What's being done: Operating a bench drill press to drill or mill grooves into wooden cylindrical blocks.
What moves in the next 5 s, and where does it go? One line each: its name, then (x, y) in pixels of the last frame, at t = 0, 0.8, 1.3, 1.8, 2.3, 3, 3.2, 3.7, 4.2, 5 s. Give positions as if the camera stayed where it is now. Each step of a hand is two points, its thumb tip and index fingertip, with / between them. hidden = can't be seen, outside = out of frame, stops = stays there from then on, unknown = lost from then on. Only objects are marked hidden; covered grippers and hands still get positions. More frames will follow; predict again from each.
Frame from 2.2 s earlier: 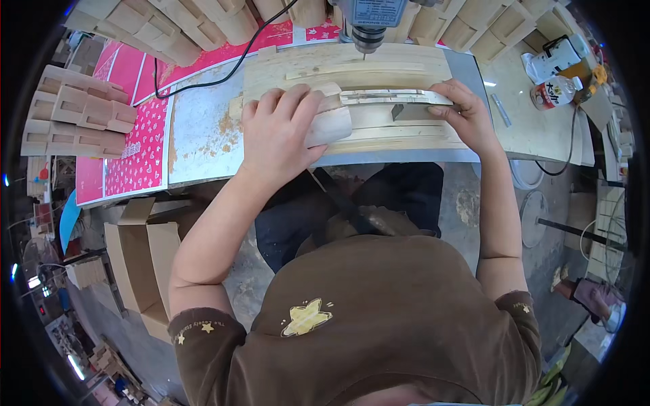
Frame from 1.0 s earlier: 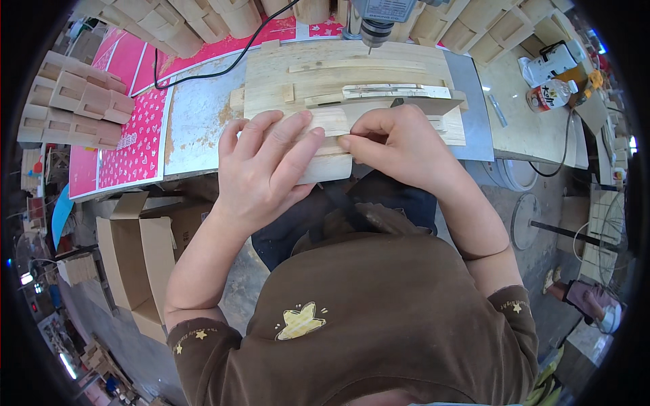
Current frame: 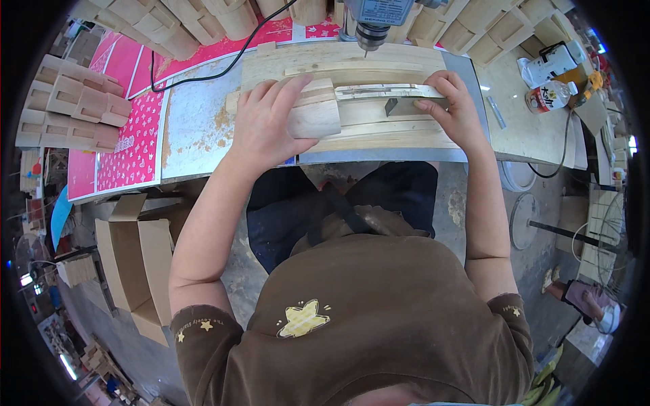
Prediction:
grooved wooden cylinder block: (308, 108) (338, 109) (353, 77) (347, 80) (342, 81) (374, 79) (370, 80) (371, 81) (377, 79) (279, 102)
wooden sliding jig with guide arm: (401, 106) (391, 104) (404, 79) (402, 82) (398, 82) (427, 84) (422, 83) (419, 83) (430, 84) (400, 102)
drill press feed lever with red knob: hidden hidden hidden hidden (455, 18) (448, 27) (447, 29) (443, 33) hidden hidden
left hand: (305, 137)/(309, 78) (328, 143)/(302, 118) (329, 113)/(313, 86) (322, 114)/(311, 89) (318, 113)/(310, 87) (345, 111)/(339, 82) (342, 111)/(336, 83) (344, 110)/(337, 85) (357, 104)/(343, 78) (255, 106)/(233, 84)
right hand: (418, 104)/(424, 88) (408, 109)/(421, 81) (412, 88)/(427, 62) outside (464, 49)/(461, 44) unknown

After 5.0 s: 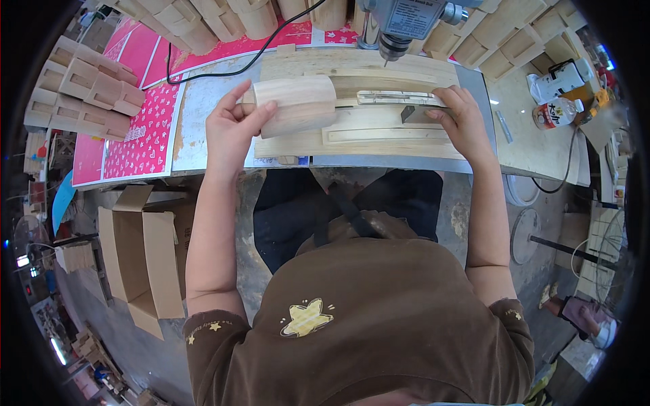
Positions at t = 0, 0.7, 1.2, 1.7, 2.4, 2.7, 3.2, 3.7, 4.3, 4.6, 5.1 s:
grooved wooden cylinder block: (295, 105) (365, 113) (359, 85) (358, 86) (356, 86) (370, 88) (382, 89) (381, 89) (377, 89) (326, 110) (296, 122)
wooden sliding jig with guide arm: (411, 112) (415, 116) (409, 91) (411, 92) (411, 92) (423, 94) (433, 95) (433, 95) (427, 95) (408, 111) (407, 127)
drill press feed lever with red knob: hidden hidden hidden hidden (456, 45) (460, 41) (469, 34) (477, 29) hidden hidden hidden
left hand: (271, 107)/(249, 83) (330, 94)/(323, 96) (340, 120)/(325, 89) (339, 121)/(326, 91) (337, 121)/(326, 91) (349, 120)/(336, 91) (361, 121)/(349, 93) (361, 121)/(348, 91) (360, 114)/(348, 95) (308, 138)/(296, 122) (272, 119)/(265, 130)
right hand: (432, 111)/(435, 93) (421, 116)/(422, 95) (414, 91)/(418, 64) unknown

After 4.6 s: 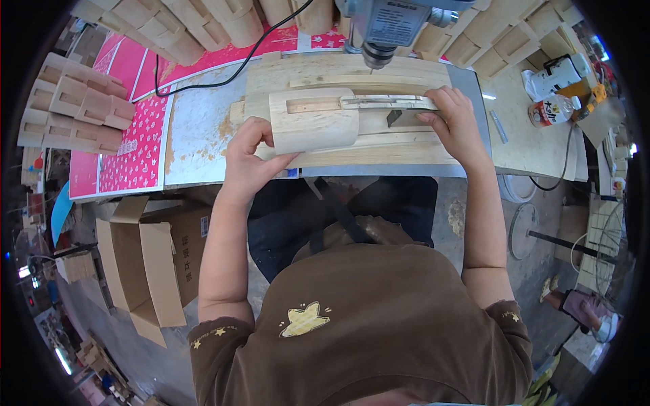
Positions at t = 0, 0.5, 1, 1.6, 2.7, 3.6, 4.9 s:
grooved wooden cylinder block: (314, 119) (283, 134) (358, 113) (347, 92) (347, 94) (373, 93) (257, 117)
wooden sliding jig with guide arm: (398, 116) (398, 132) (409, 120) (400, 96) (403, 96) (420, 94) (404, 108)
left hand: (296, 149)/(284, 133) (258, 132)/(252, 143) (345, 146)/(325, 116) (327, 128)/(313, 95) (328, 126)/(315, 96) (352, 125)/(342, 91) (240, 128)/(236, 125)
right hand: (422, 113)/(426, 96) (427, 129)/(430, 112) (420, 120)/(425, 99) (429, 68)/(437, 49) (458, 75)/(454, 70) (431, 80)/(431, 74) (429, 109)/(432, 92)

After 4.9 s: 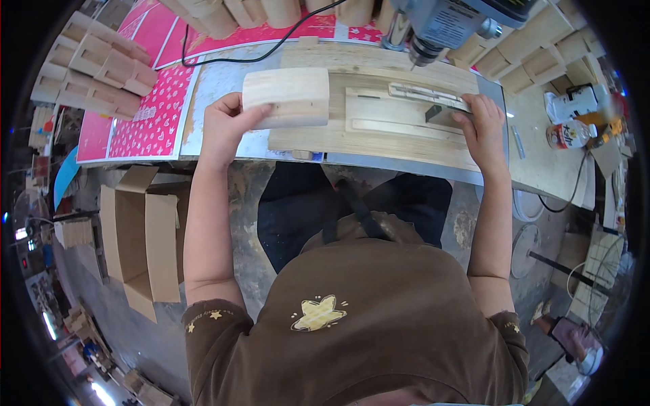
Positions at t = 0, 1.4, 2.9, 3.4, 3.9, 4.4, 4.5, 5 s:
grooved wooden cylinder block: (286, 97) (64, 49) stops
grooved wooden cylinder block: hidden outside outside (275, 60) (338, 116) (343, 117) (363, 118) (398, 103)
wooden sliding jig with guide arm: (432, 110) (423, 127) (419, 118) (419, 123) (425, 121) (426, 127) (423, 126) (442, 114)
right hand: (455, 114)/(460, 98) (450, 136)/(461, 119) (444, 131)/(456, 111) (444, 130)/(454, 110) (444, 121)/(453, 104) (444, 129)/(451, 110) (441, 128)/(449, 109) (446, 117)/(454, 99)

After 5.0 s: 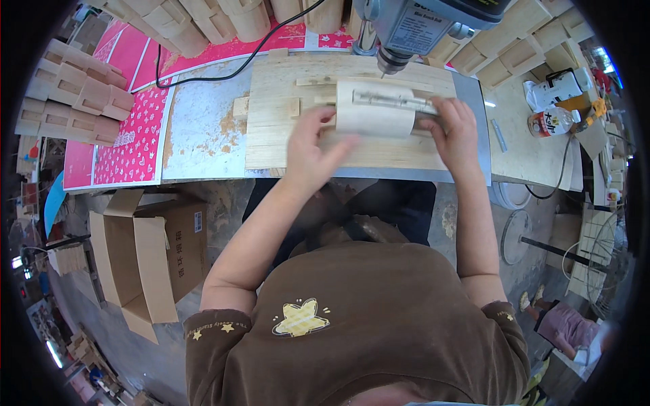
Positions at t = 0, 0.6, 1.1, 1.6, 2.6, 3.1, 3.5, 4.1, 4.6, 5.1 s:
grooved wooden cylinder block: (375, 110) (355, 96) (350, 95) (349, 94) (380, 94) (377, 94) (379, 93) (379, 89) (288, 96) (316, 112)
wooden sliding jig with guide arm: (419, 118) (407, 101) (407, 101) (406, 100) (434, 103) (429, 101) (422, 103) (429, 102) (413, 100) (396, 119)
drill press feed lever with red knob: hidden hidden hidden (489, 34) (471, 51) (463, 58) (455, 62) outside hidden hidden
left hand: (345, 128)/(326, 107) (331, 127)/(316, 92) (330, 127)/(315, 94) (327, 127)/(314, 94) (359, 125)/(345, 92) (357, 123)/(342, 92) (358, 125)/(344, 93) (359, 118)/(349, 92) (274, 123)/(261, 115) (298, 99)/(292, 116)
right hand: (424, 120)/(431, 101) (407, 100)/(410, 76) (468, 45)/(475, 26) (516, 30)/(508, 23) unknown

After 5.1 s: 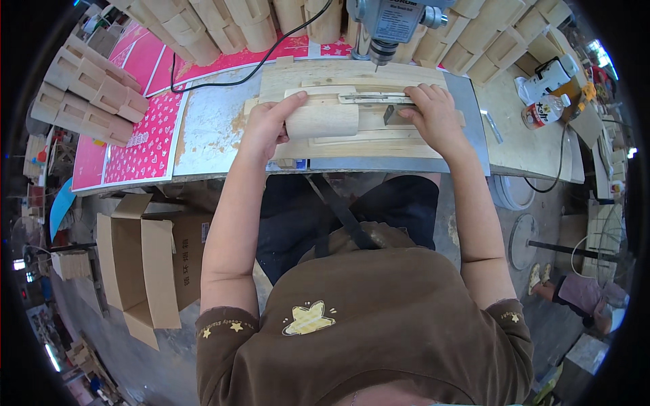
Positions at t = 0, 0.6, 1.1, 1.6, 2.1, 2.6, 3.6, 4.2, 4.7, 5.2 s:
grooved wooden cylinder block: (321, 113) (364, 101) (358, 90) (354, 90) (352, 92) (368, 92) (373, 93) (372, 94) (318, 132) (310, 125)
wooden sliding jig with guide arm: (394, 113) (409, 106) (404, 95) (404, 96) (403, 96) (417, 96) (421, 98) (417, 97) (396, 124) (399, 127)
drill press feed lever with red knob: hidden hidden hidden hidden (444, 49) (449, 41) (459, 22) hidden hidden hidden
left hand: (305, 95)/(300, 112) (355, 127)/(335, 102) (340, 125)/(326, 94) (334, 123)/(325, 93) (333, 123)/(325, 95) (346, 122)/(338, 91) (352, 124)/(342, 94) (354, 121)/(344, 101) (287, 162)/(276, 148) (285, 110)/(280, 129)
right hand: (403, 110)/(406, 95) (407, 108)/(406, 86) (406, 105)/(414, 72) outside (438, 77)/(437, 68) outside (482, 10)/(472, 7) (422, 85)/(428, 76) (416, 119)/(422, 106) (417, 125)/(423, 107)

